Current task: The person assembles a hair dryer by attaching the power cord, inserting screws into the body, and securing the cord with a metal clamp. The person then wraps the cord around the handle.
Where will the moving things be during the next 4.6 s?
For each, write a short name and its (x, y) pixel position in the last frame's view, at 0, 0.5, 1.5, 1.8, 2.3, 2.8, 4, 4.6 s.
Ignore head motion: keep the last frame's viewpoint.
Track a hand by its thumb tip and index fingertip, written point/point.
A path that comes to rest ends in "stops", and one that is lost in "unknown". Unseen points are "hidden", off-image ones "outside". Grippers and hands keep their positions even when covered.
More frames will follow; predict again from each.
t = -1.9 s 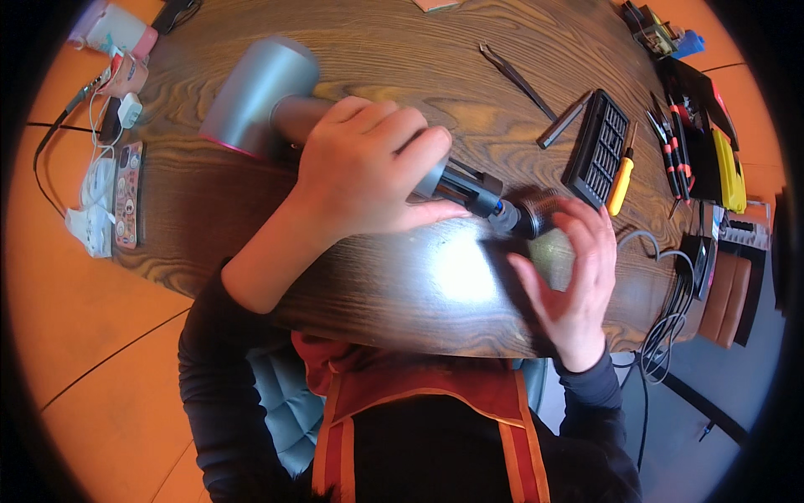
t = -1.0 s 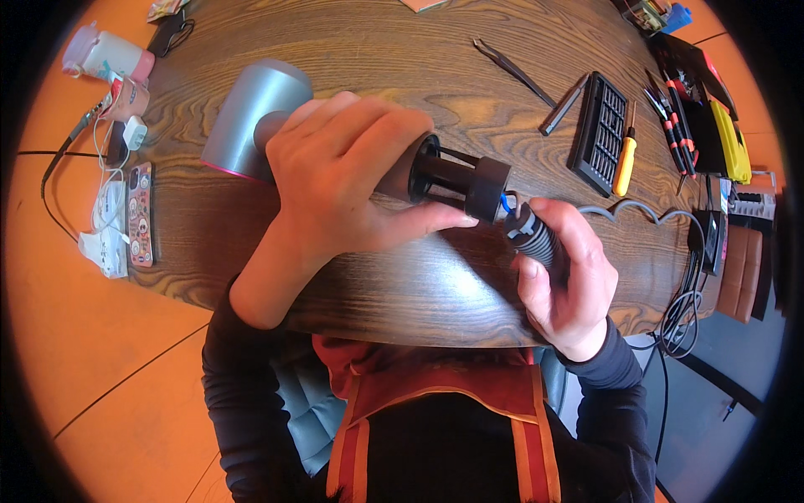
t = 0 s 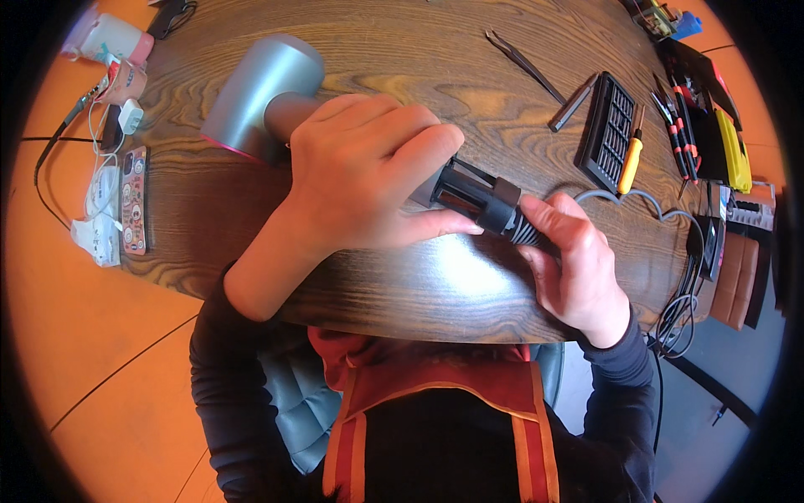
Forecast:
gray power cord: (597, 195) (592, 208) (576, 201) (573, 200) (570, 188) (576, 178) (672, 197) (653, 201)
left hand: (455, 210)/(447, 145) (476, 229)/(468, 178) (464, 230)/(470, 170) (463, 223)/(476, 165) (454, 227)/(472, 182) (454, 237)/(471, 184) (457, 200)/(465, 189) (445, 196)/(450, 180)
right hand: (512, 247)/(525, 199) (483, 243)/(491, 195) (506, 235)/(522, 196) (483, 241)/(515, 194) (479, 238)/(504, 194) (490, 248)/(506, 205) (623, 226)/(616, 184) (576, 215)/(582, 174)

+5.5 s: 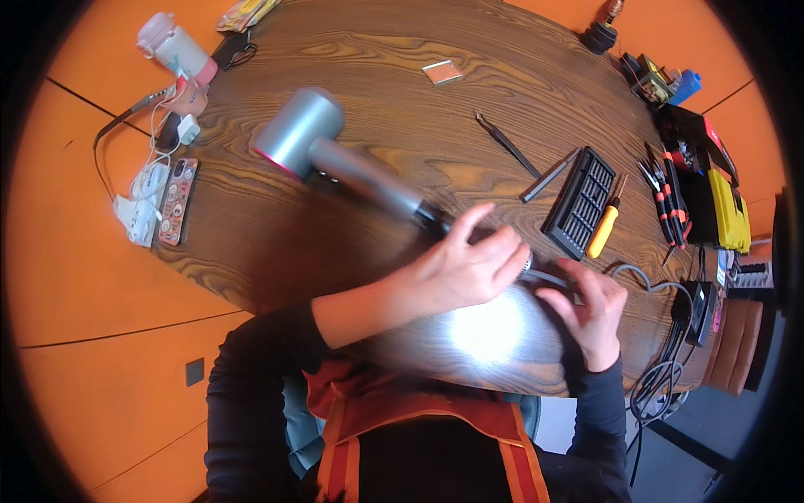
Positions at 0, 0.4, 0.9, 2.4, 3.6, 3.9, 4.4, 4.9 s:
gray and pink hair dryer: (342, 163) (346, 166) (348, 166) (339, 167) (263, 119) (504, 340) (485, 190) (535, 346)
gray power cord: (553, 279) (550, 290) (551, 286) (634, 271) (490, 293) (567, 235) (476, 355) (547, 309)
perforated metal filter cover: (518, 260) (487, 258) (464, 250) (407, 217) (326, 322) (354, 328) (391, 333) hidden
left hand: (500, 266)/(517, 249) (464, 270)/(491, 242) (448, 264)/(473, 232) (349, 242)/(348, 211) (325, 287)/(337, 209) (419, 380)/(439, 328) (408, 285)/(460, 288) (479, 376)/(467, 336)
right hand: (540, 290)/(563, 266) (545, 295)/(574, 304) (553, 293)/(580, 305) (486, 278)/(499, 229) (506, 286)/(505, 278) (585, 228)/(608, 235) (508, 374)/(506, 355) (572, 312)/(604, 304)

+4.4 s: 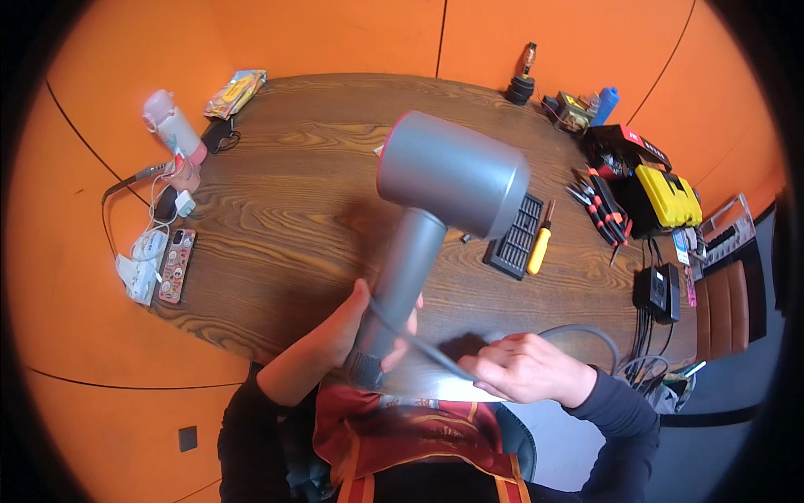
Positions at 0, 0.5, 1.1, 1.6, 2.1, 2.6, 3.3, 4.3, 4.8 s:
gray and pink hair dryer: (420, 229) (495, 351) (493, 360) (483, 254) (511, 353) (468, 238) (506, 353) (370, 239) (450, 385)
gray power cord: (440, 358) (481, 305) (392, 347) (465, 335) (454, 343) (451, 263) (461, 346) (316, 319) (428, 379)
perforated metal filter cover: (368, 352) hidden hidden (411, 355) (408, 346) (406, 337) hidden hidden hidden
left hand: (373, 299)/(416, 307) (452, 386)/(435, 355) (426, 400)/(452, 366) (433, 310)/(457, 306) (447, 385)/(448, 326) (437, 286)/(442, 284) (454, 399)/(441, 358) (315, 319)/(376, 324) (394, 426)/(410, 383)
right hand: (476, 378)/(469, 360) (511, 308)/(537, 294) (496, 369)/(495, 352) (495, 378)/(490, 347) (518, 277)/(537, 289) (503, 345)/(475, 289) (495, 282)/(529, 298) (437, 353)/(447, 370) (458, 294)/(488, 313)

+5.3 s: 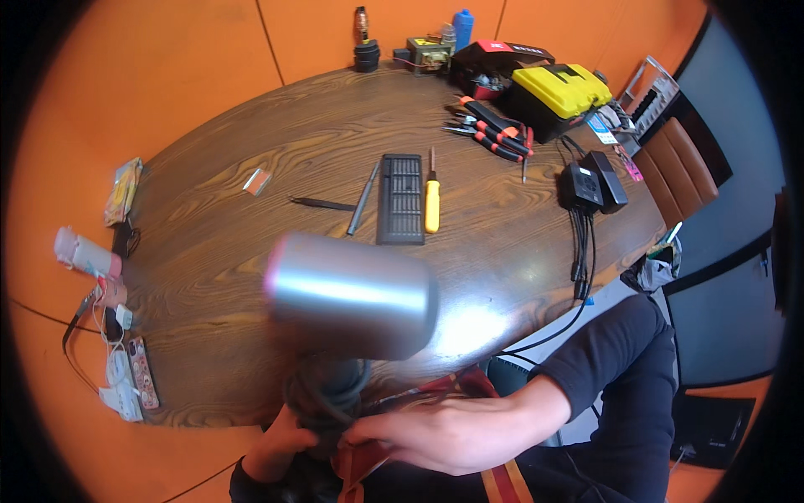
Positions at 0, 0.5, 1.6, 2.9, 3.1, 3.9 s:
gray and pink hair dryer: (339, 340) (124, 421) (91, 318) (166, 277) (178, 292) (285, 110)
gray power cord: (324, 392) (176, 439) (121, 354) (207, 333) (223, 341) (280, 163)
perforated metal filter cover: hidden hidden (198, 433) (273, 435) (270, 446) (272, 245)
black cable: (540, 345) (540, 345) (470, 366) (446, 321) stops
left hand: (330, 432)/(336, 394) (300, 483)/(300, 448) (104, 381)/(140, 364) (236, 398)/(248, 344) (241, 419)/(277, 380) (226, 258)/(284, 273)
right hand: (404, 450)/(357, 422) (393, 397)/(434, 399) (417, 323)/(390, 301) (283, 359)/(271, 355) (296, 357)/(296, 343) (279, 160)/(278, 150)

